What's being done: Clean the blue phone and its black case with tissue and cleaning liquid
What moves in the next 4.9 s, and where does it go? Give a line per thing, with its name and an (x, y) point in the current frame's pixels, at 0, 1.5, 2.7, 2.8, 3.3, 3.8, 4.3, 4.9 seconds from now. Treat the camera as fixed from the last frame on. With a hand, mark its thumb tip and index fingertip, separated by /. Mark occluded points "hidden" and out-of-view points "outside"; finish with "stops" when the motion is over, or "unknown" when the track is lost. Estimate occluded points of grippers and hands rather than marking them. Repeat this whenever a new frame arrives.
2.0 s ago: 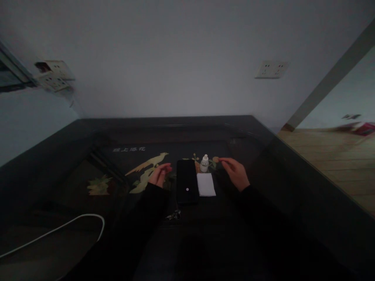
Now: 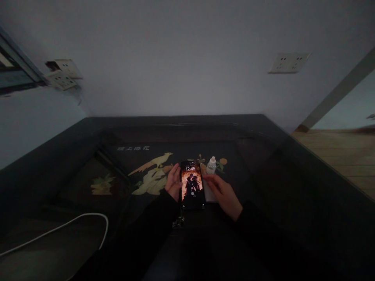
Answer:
blue smartphone: (192, 184) (192, 184) (187, 183) (180, 184) (190, 201) (186, 194) (181, 194) (180, 193)
black phone case: (192, 186) (192, 185) (187, 185) (180, 186) (189, 203) (187, 196) (181, 194) (180, 194)
left hand: (183, 182)/(177, 166) (185, 191)/(184, 170) (180, 187)/(175, 173) (173, 189)/(171, 174) (174, 199)/(177, 186) (171, 191)/(169, 182) (166, 189)/(162, 183) (165, 187)/(162, 184)
right hand: (209, 182)/(203, 178) (208, 186)/(201, 180) (209, 191)/(201, 183) (212, 190)/(204, 181) (218, 189)/(208, 176) (215, 197)/(207, 178) (210, 201)/(204, 180) (209, 203)/(205, 181)

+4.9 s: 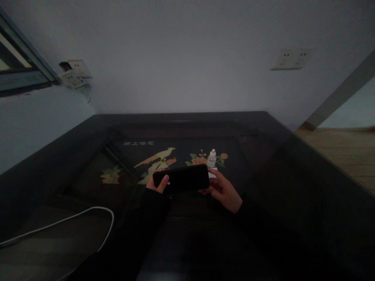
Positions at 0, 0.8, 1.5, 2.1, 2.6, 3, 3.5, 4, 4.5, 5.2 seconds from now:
blue smartphone: (182, 180) (181, 181) (181, 182) (185, 188) (185, 188) (185, 189) (184, 188) (189, 178) (196, 200) (205, 190)
black phone case: (182, 180) (181, 181) (181, 182) (185, 188) (185, 188) (185, 189) (184, 188) (188, 176) (193, 197) (187, 186)
left hand: (168, 174)/(165, 173) (169, 176)/(166, 180) (165, 171)/(165, 174) (170, 175)/(168, 177) (172, 175)/(168, 177) (172, 176)/(170, 179) (169, 176)/(168, 180) (169, 175)/(175, 171) (194, 196)/(195, 183) (193, 200)/(183, 174)
right hand: (208, 189)/(205, 171) (207, 192)/(205, 170) (208, 195)/(203, 171) (213, 184)/(202, 178) (214, 184)/(203, 178) (215, 187)/(203, 180) (211, 184)/(202, 180) (213, 175)/(209, 160) (211, 180)/(206, 167) (211, 192)/(214, 161)

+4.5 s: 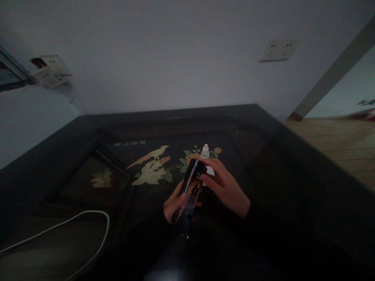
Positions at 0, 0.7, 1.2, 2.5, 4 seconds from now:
blue smartphone: (189, 197) (197, 185) (196, 181) (178, 172) (180, 172)
black phone case: (186, 194) (179, 183) (178, 186) (136, 162) (161, 178)
left hand: (187, 193)/(189, 179) (185, 198)/(175, 171) (184, 201)/(171, 173) (146, 173)/(134, 155) (152, 175)/(156, 163)
right hand: (202, 176)/(197, 163) (202, 188)/(205, 157) (194, 194)/(203, 152) (164, 167)/(177, 152) (172, 162)/(185, 147)

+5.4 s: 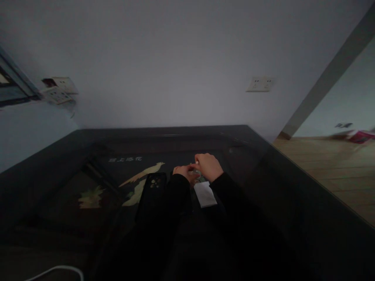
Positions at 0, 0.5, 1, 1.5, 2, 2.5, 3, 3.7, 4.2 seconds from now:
white bottle cap: (197, 162) (198, 165) (196, 163) (196, 162) (199, 156) (208, 177) (208, 173) (197, 164) hidden
right hand: (191, 164)/(196, 164) (197, 166)/(194, 165) (195, 167)/(194, 161) (195, 164)/(195, 163) (199, 153)/(199, 153) (207, 176)/(206, 175) (207, 170)/(206, 171) (196, 163)/(193, 160) (193, 163)/(198, 163)

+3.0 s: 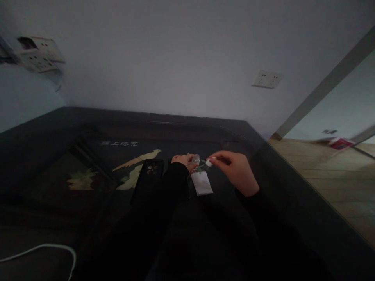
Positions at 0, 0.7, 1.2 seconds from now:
white bottle cap: (209, 162) (197, 153) hidden
right hand: (210, 158)/(209, 160) (197, 152)/(194, 149) (194, 152)/(198, 153)

